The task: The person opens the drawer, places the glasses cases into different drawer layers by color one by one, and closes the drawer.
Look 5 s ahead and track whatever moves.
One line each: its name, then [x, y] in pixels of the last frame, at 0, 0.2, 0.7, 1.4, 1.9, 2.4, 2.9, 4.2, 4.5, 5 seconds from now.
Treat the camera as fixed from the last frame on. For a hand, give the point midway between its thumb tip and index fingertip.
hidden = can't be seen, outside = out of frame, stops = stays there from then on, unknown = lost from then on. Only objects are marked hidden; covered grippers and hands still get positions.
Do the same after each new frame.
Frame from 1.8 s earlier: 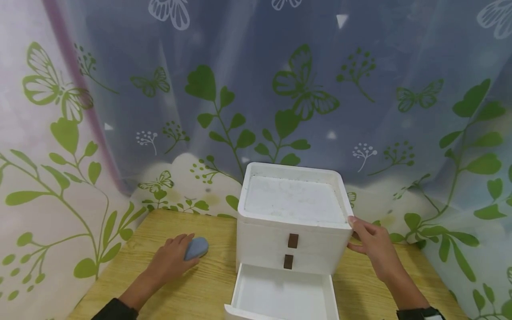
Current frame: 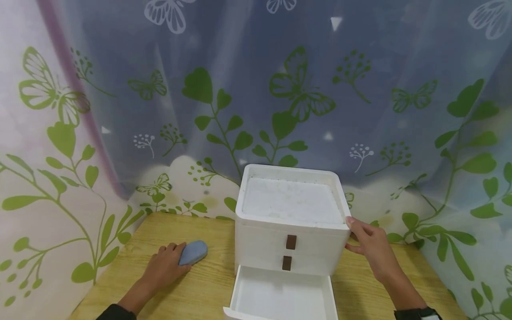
blue glasses case: [187, 256] [187, 255] [192, 253] [197, 253] [203, 258] [214, 263] [227, 269] [274, 281] [279, 283] [281, 290]
left hand: [193, 250] [193, 250] [198, 247] [202, 248] [208, 253] [220, 258] [233, 263] [276, 276] [280, 280] [281, 288]

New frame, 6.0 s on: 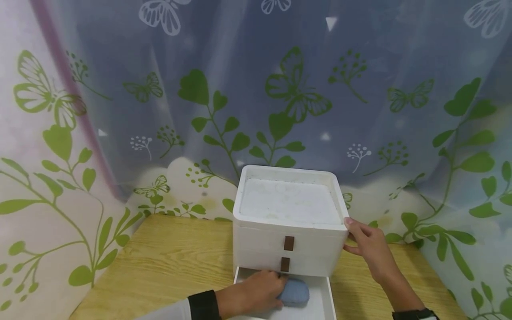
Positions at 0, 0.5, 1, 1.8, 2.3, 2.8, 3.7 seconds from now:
left hand: [283, 288] [283, 284] [283, 285] [277, 249] [257, 223] [246, 208] [242, 204]

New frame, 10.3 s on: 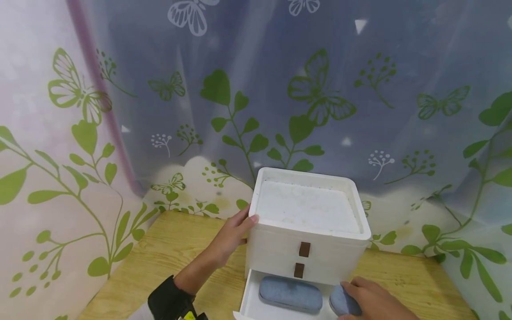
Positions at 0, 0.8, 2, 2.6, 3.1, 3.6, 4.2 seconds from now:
blue glasses case: [346, 303] [306, 298] [287, 302] [273, 307] [269, 310] [271, 310] [274, 310]
right hand: [336, 295] [300, 293] [286, 302] [271, 309] [269, 315] [272, 310] [274, 310]

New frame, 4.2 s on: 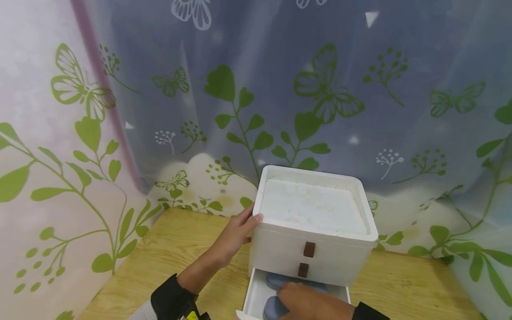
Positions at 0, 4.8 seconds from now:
blue glasses case: [278, 309] [300, 287]

